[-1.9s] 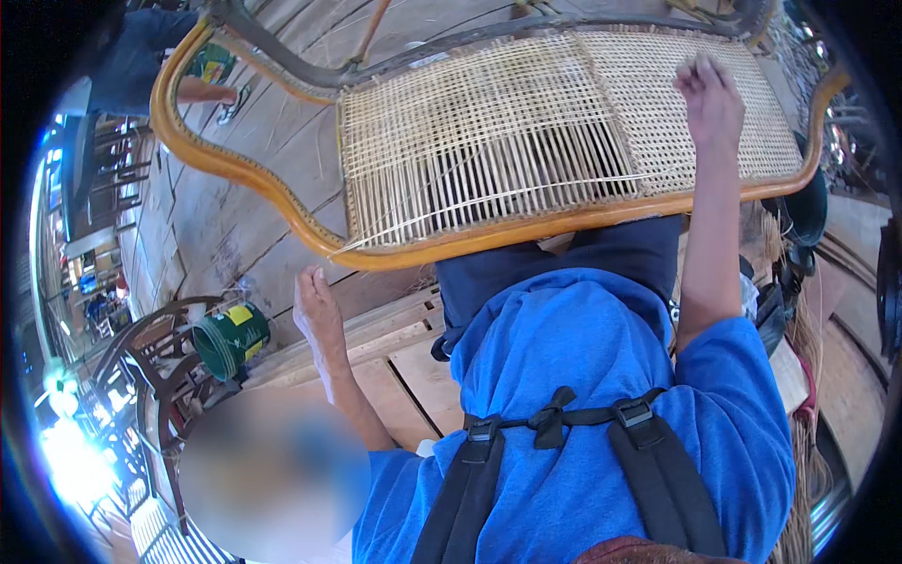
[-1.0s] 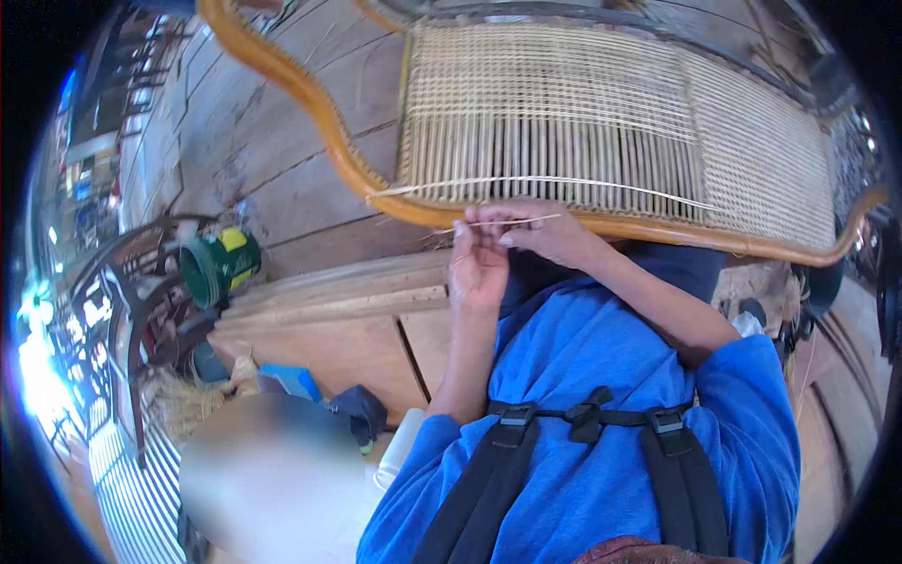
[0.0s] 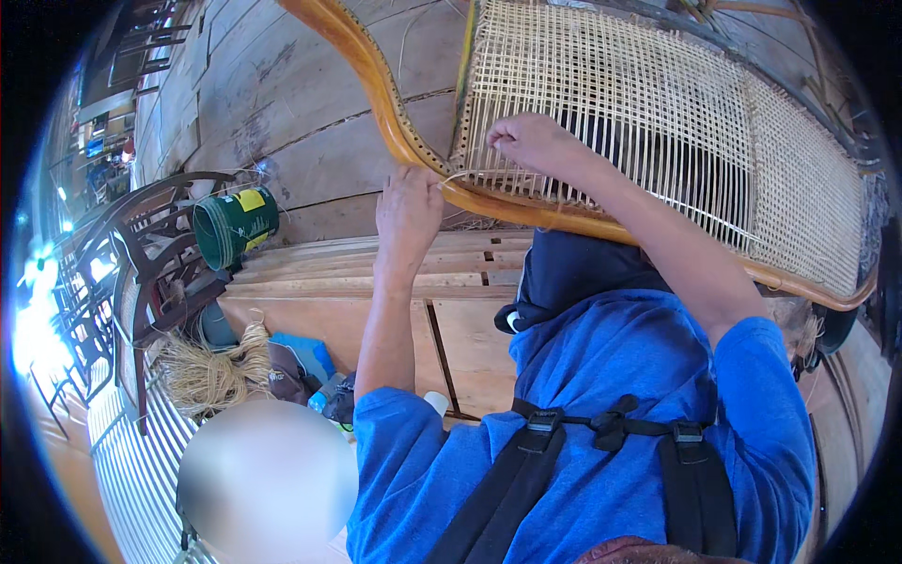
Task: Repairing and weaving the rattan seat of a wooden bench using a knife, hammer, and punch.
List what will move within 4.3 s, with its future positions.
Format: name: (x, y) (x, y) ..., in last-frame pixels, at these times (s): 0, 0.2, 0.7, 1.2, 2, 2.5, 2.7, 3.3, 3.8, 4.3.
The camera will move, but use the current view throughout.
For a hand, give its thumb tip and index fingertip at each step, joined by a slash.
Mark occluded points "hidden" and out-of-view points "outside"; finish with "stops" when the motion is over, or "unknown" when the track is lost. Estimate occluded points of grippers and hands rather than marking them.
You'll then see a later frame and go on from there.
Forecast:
thin rattan strand: (557, 190) (561, 197) (544, 194) (540, 193) (515, 231) (449, 221) (449, 224) (461, 224) (489, 220) hidden
left hand: (434, 182)/(429, 176) (431, 185)/(434, 197) (433, 173)/(433, 184) (435, 179)/(439, 174) (438, 202)/(444, 199) (450, 202)/(458, 219) (449, 199)/(459, 217) (457, 203)/(466, 208) (446, 190)/(462, 211) (438, 209)/(431, 216)
right hand: (498, 145)/(493, 142) (496, 134)/(491, 131) (485, 133)/(480, 134) (476, 138)/(468, 140) (441, 193)/(441, 192) (458, 203)/(465, 204) (462, 203)/(470, 204) (470, 222)/(479, 226) (491, 258)/(489, 256) (607, 237)/(603, 214)

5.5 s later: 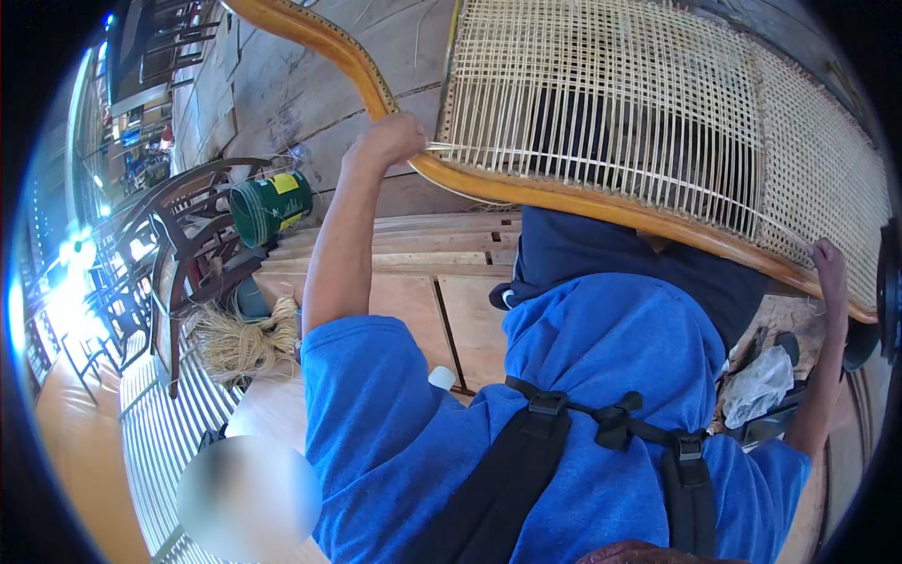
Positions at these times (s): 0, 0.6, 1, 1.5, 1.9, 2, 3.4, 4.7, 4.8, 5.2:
thin rattan strand: (599, 165) (565, 157) (565, 157) (564, 158) (573, 158) (575, 158) (585, 153) (570, 180) (576, 171) (606, 147)
left hand: (417, 143)/(412, 148) (325, 116)/(325, 117) (424, 135)/(428, 133) (426, 136)/(418, 134) (427, 130)/(420, 132) (431, 130)/(427, 128) (443, 116)/(431, 116) (419, 128)/(410, 129) (419, 127)/(411, 127) (433, 117)/(424, 123)
right hand: (814, 247)/(818, 256) (807, 240)/(810, 252) (809, 242)/(816, 250) (794, 232)/(800, 242) (795, 232)/(799, 239) (795, 232)/(799, 240) (862, 264)/(866, 268) unknown

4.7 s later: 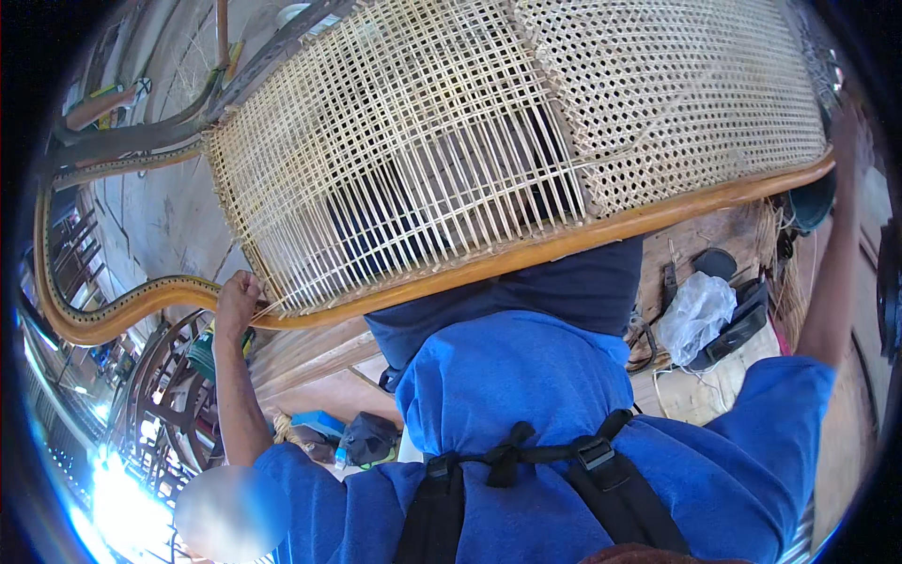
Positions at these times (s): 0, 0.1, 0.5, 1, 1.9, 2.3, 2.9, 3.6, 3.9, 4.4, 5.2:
long pale weaving guide strip: (416, 230) (416, 230) (416, 230) (416, 230) (416, 230) (416, 230) (416, 230) (416, 230) (407, 209) (404, 200) (318, 255)
thin rattan strand: (409, 219) (410, 206) (396, 197) (394, 197) (401, 192) (400, 195) (397, 198) (390, 177) (387, 185) stops
left hand: (256, 283)/(253, 286) (257, 280)/(253, 282) (261, 264)/(260, 271) (264, 264)/(259, 271) (261, 265)/(258, 272) (258, 267)/(255, 274) (259, 271)/(254, 280) (197, 240)/(196, 236) (263, 301)/(258, 288) (270, 297)/(268, 296) (162, 431)/(161, 437)

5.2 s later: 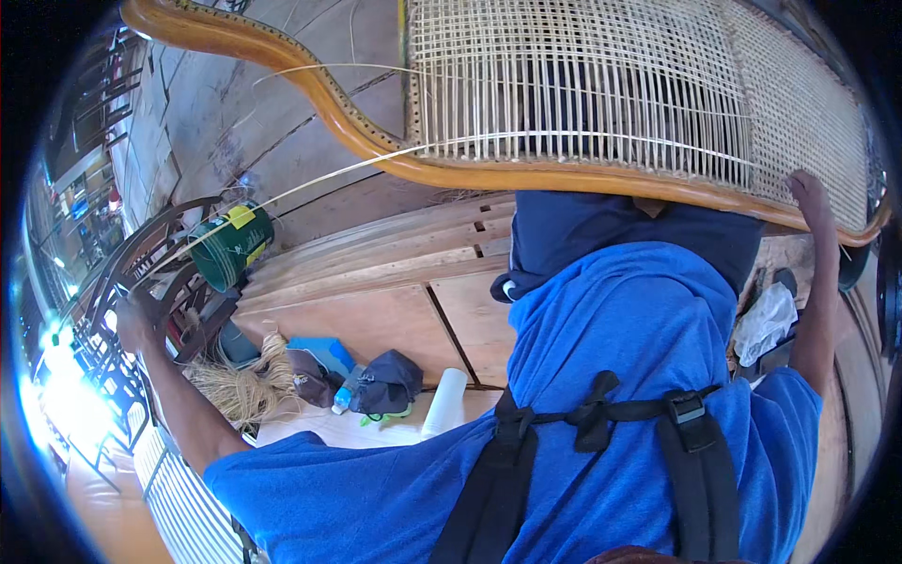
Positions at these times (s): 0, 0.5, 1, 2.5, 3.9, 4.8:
long pale weaving guide strip: (451, 141) (604, 136) (723, 139) stops
thin rattan strand: (578, 92) (578, 92) (578, 92) (612, 100) (698, 84) (641, 84)
small knife: hidden hidden hidden hidden (814, 238) (802, 130)
left hand: (132, 300)/(128, 308) (200, 232)/(190, 229) (384, 100)/(370, 82) (409, 85)/(402, 90) (768, 90)/(763, 85) (774, 105)/(769, 105)
right hand: (788, 177)/(793, 183) (806, 189)/(810, 191) (766, 110)/(765, 102) (768, 109)/(770, 110) (811, 244)/(810, 240) (809, 155)/(801, 151)

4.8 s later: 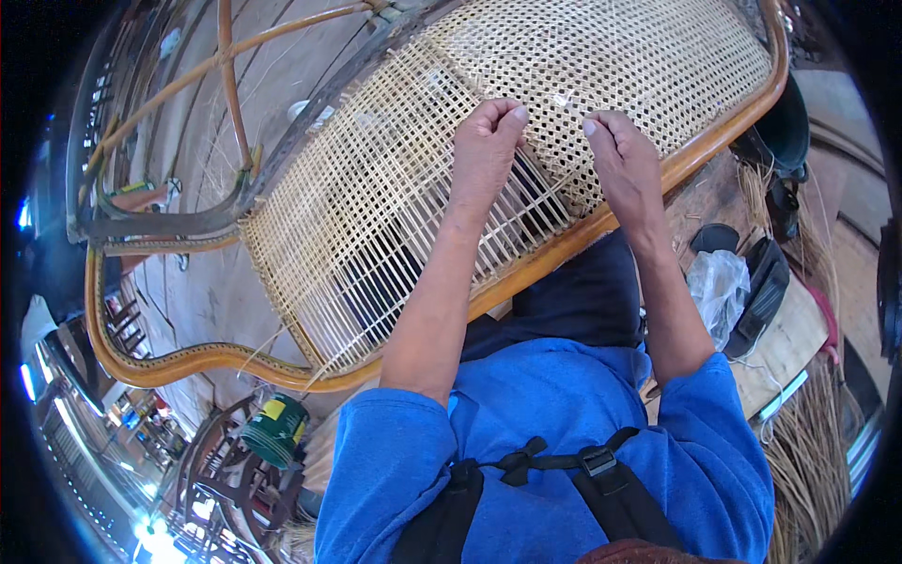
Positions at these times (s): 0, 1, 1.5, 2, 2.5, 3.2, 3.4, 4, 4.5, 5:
thin rattan strand: (395, 240) (401, 250) (400, 249) (402, 248) (400, 248) (413, 217) (409, 208) (390, 236) (389, 228) (405, 240)
small knife: (567, 103) (549, 117) (547, 118) (562, 117) (540, 102) (576, 110) (772, 177) (721, 160) hidden hidden
slim metal punch: hidden hidden hidden hidden hidden hidden hidden hidden (713, 175) (545, 106)
left hand: (524, 112)/(525, 113) (533, 122)/(532, 130) (534, 120)/(533, 128) (528, 118)/(523, 120) (508, 105)/(519, 114) (506, 110)/(508, 111) (497, 110)/(494, 105) (494, 123)/(491, 113) (503, 122)/(496, 120) (371, 214)/(356, 195)
right hand: (592, 122)/(589, 123) (567, 131)/(567, 135) (564, 132)/(560, 144) (582, 137)/(573, 147) (561, 114)/(561, 114) (606, 131)/(601, 126) (761, 205)/(755, 193) (718, 175)/(733, 164) (723, 192)/(735, 180) (556, 110)/(550, 100)

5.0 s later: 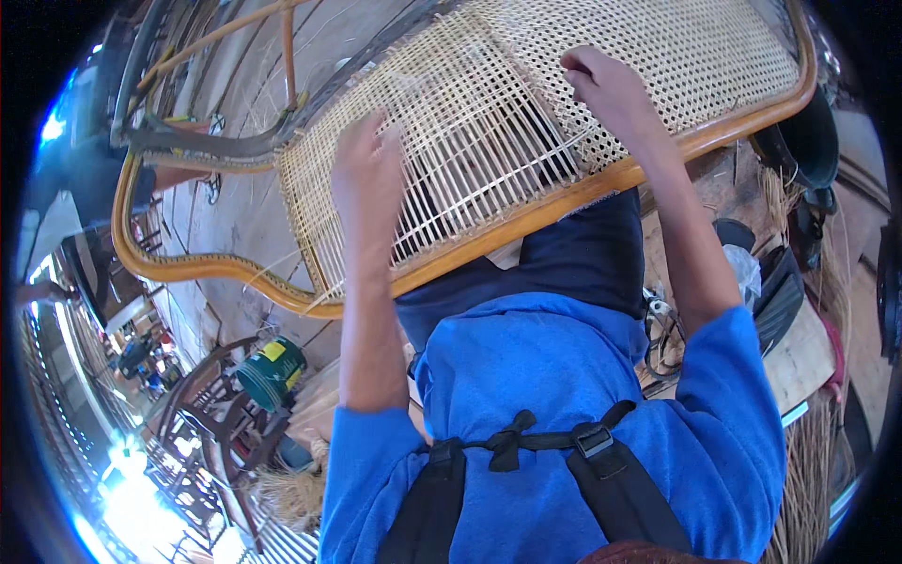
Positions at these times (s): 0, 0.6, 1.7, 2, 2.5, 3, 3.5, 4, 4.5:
thin rattan strand: (423, 169) (411, 183) (402, 191) (408, 185) (413, 173) (417, 174) (421, 175) (405, 174) (411, 154)
slim metal punch: (568, 70) (550, 80) (560, 78) (566, 80) (540, 83) (544, 83) (541, 83) (703, 122) (685, 270)
left hand: (396, 139)/(386, 124) (310, 245)/(311, 250) (312, 233)/(314, 233) (312, 234)/(315, 235) (302, 246)/(306, 239) (297, 254)/(307, 247) (298, 257)/(305, 258) (290, 246)/(304, 240) (297, 240)/(312, 240)
right hand: (577, 75)/(574, 67) (549, 76)/(552, 74) (556, 77)/(564, 71) (559, 74)/(571, 68) (539, 84)/(552, 78) (540, 80)/(554, 78) (539, 85)/(553, 80) (698, 122)/(689, 128) (679, 289)/(682, 283)

